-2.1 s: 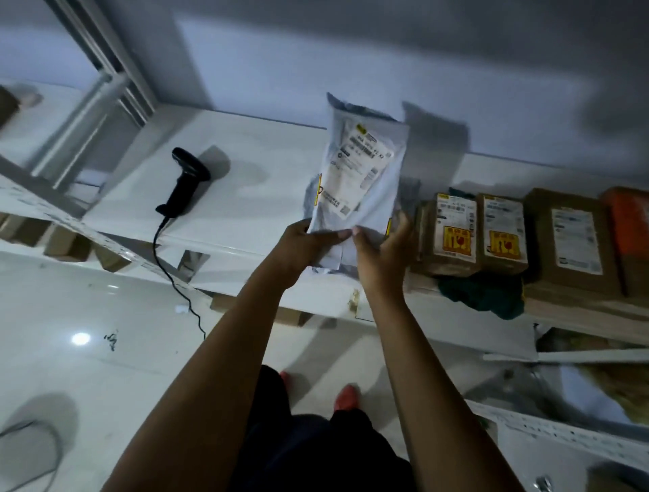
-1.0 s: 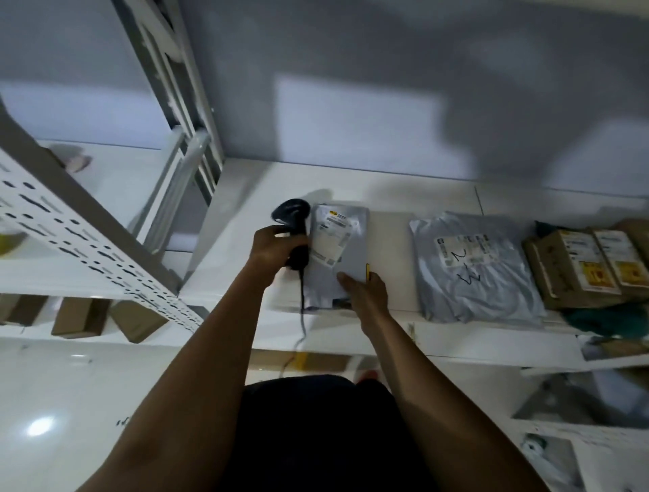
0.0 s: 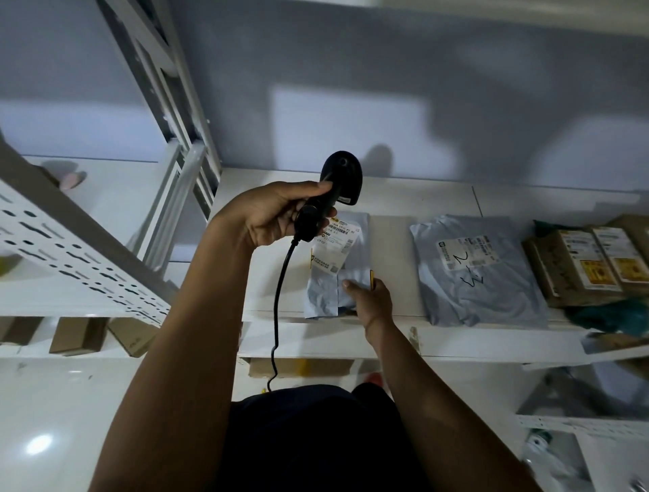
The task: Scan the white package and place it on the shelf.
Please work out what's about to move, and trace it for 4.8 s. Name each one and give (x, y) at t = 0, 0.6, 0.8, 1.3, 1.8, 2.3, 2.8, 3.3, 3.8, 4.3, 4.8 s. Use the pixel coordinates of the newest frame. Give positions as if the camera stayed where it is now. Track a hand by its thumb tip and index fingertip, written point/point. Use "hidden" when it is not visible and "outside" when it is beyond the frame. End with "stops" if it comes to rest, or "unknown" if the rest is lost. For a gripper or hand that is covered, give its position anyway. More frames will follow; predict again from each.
flat white mailer with yellow edge marks: (339, 263) (337, 261) (341, 260) (419, 235) (608, 315) outside outside outside outside outside hidden
black corded barcode scanner: (329, 193) (290, 245) (291, 247) (285, 257) stops
left hand: (325, 189)/(334, 199) (314, 260)/(287, 251) (311, 266)/(286, 260) (406, 286)/(395, 280) (618, 427)/(599, 398) outside outside outside outside unknown
right hand: (341, 280)/(352, 282) (340, 281)/(351, 281) (341, 283)/(354, 283) (414, 281)/(425, 271) outside outside outside outside outside unknown

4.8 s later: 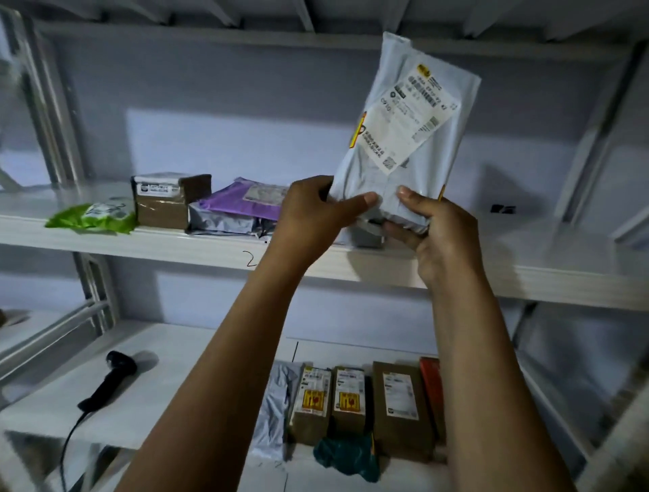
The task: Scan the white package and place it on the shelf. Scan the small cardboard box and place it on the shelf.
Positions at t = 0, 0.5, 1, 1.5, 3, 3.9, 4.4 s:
flat white mailer with yellow edge marks: (406, 132) (450, 199) (407, 223) (405, 222) (457, 229) hidden hidden
black corded barcode scanner: (111, 380) (111, 380) (111, 380) (111, 380) (111, 380) (111, 380) (122, 373)
small cardboard box with yellow fragile sticker: (311, 403) (311, 403) (311, 403) (311, 403) (320, 387) (236, 358) (156, 381)
left hand: (372, 197)/(356, 202) (395, 202)/(363, 198) (383, 191)/(365, 191) (399, 216)/(370, 188) (310, 399)/(298, 416) (214, 380)/(220, 379) (105, 391)/(108, 387)
right hand: (393, 196)/(400, 193) (468, 197)/(479, 204) (434, 206)/(439, 225) (421, 201)/(421, 197) (317, 401)/(324, 394) (225, 381)/(229, 378) (141, 394)/(143, 398)

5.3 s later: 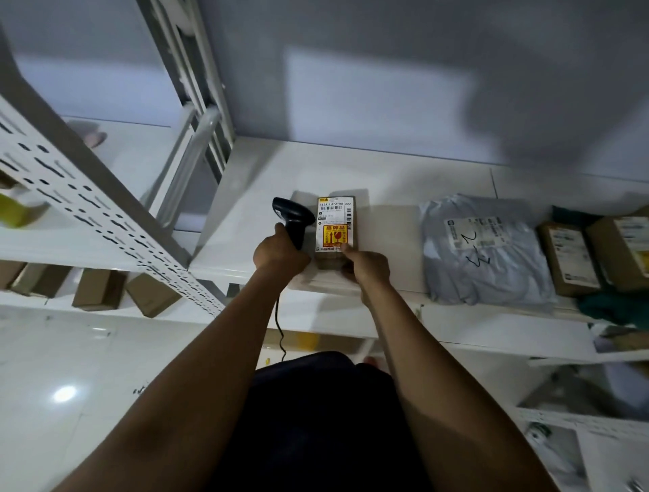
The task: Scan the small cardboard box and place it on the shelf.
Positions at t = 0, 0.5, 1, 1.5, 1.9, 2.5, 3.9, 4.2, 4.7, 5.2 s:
black corded barcode scanner: (294, 223) (309, 172) (314, 168) (302, 199) (298, 218) (304, 221) stops
small cardboard box with yellow fragile sticker: (336, 229) (335, 232) (335, 232) (334, 230) (338, 229) (411, 170) outside hidden hidden hidden
left hand: (301, 259)/(284, 239) (311, 170)/(320, 181) (316, 165)/(324, 178) (326, 210)/(305, 207) (318, 240)/(290, 224) (400, 189)/(382, 189) outside unknown
right hand: (340, 244)/(345, 258) (341, 245)/(346, 259) (340, 245)/(344, 256) (338, 243)/(343, 257) (341, 245)/(346, 258) (409, 209)/(409, 207) outside unknown

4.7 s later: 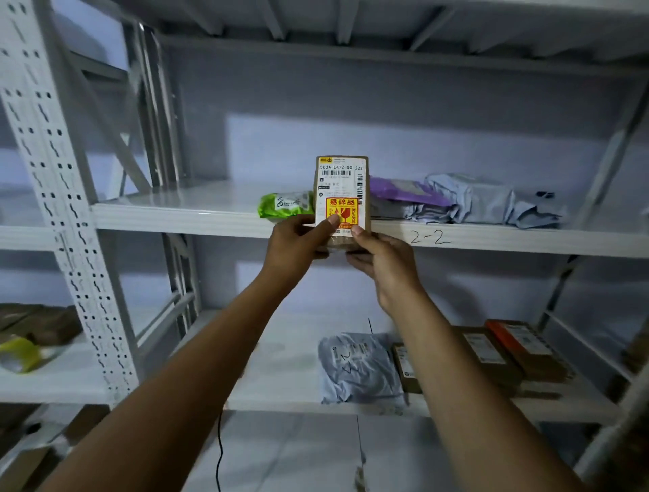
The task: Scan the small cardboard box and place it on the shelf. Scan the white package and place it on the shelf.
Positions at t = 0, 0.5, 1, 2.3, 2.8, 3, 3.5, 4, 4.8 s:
small cardboard box with yellow fragile sticker: (342, 200) (323, 155) (358, 138) (545, 160) (521, 180) (518, 179) (519, 182) (522, 177) (544, 186)
left hand: (335, 217)/(331, 221) (318, 165)/(314, 175) (357, 143)/(346, 156) (525, 159)/(506, 168) (523, 175)/(503, 170) (524, 176)/(502, 172) (524, 180)/(500, 171) (522, 187)/(503, 163) (465, 259)/(459, 263)
right hand: (352, 230)/(351, 231) (332, 177)/(332, 180) (367, 156)/(365, 161) (563, 160)/(554, 173) (545, 165)/(540, 174) (541, 166)/(524, 171) (553, 171)/(545, 174) (543, 172)/(548, 162) (471, 277)/(468, 280)

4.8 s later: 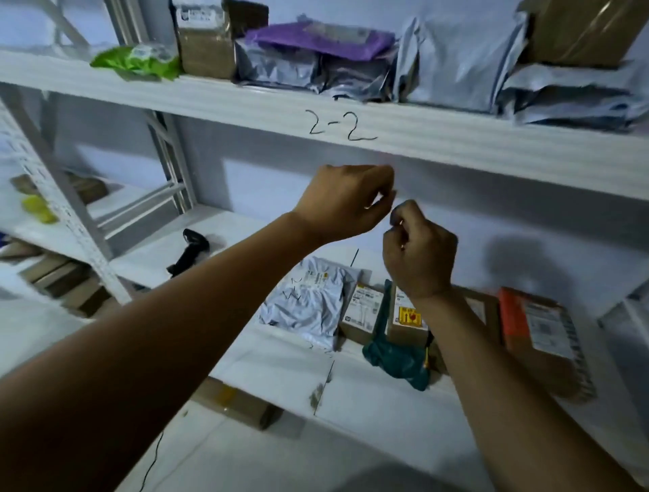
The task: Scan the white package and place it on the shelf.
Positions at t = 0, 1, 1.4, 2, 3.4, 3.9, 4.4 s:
black corded barcode scanner: (190, 253) (190, 253) (190, 253) (190, 253) (190, 253) (180, 251) (187, 210)
crumpled white mailer marked 2-3: (306, 300) (307, 302) (308, 291) (247, 273) (244, 269) (251, 276) (251, 271)
left hand: (386, 188)/(375, 194) (278, 293)/(266, 299) (268, 289)/(266, 293) (218, 281)/(218, 287) (160, 251)/(167, 258) (183, 261)/(183, 255) (191, 209)/(192, 218)
right hand: (400, 222)/(395, 225) (310, 315)/(311, 318) (294, 308)/(300, 314) (245, 299)/(243, 304) (224, 292)/(236, 288) (231, 295)/(235, 285) (225, 287)/(234, 285)

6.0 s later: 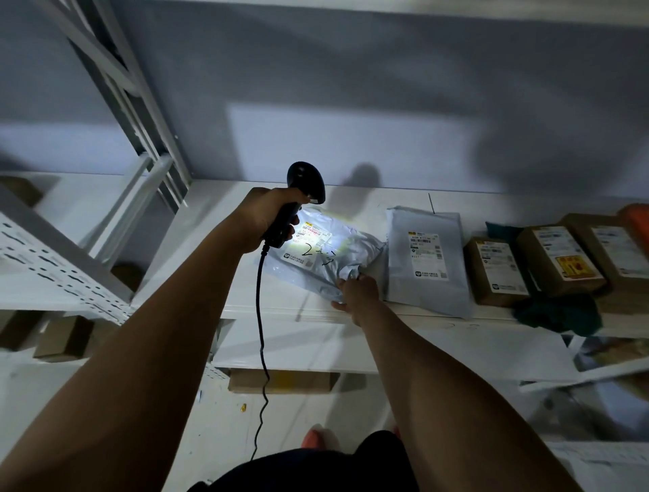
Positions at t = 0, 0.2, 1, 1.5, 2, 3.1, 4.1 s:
black corded barcode scanner: (293, 202) (294, 202) (273, 188) (266, 184) (249, 207) (259, 252) (259, 252)
crumpled white mailer marked 2-3: (324, 252) (324, 252) (317, 222) (315, 212) (323, 210) (354, 173) outside
left hand: (307, 198)/(301, 211) (307, 197)/(302, 211) (284, 178)/(281, 193) (275, 175)/(274, 189) (272, 199)/(258, 215) (336, 204)/(335, 200) outside/(631, 223)
right hand: (338, 282)/(344, 279) (333, 279)/(341, 267) (338, 255)/(343, 249) (342, 246)/(345, 241) (340, 244)/(342, 235) (389, 218)/(391, 208) outside

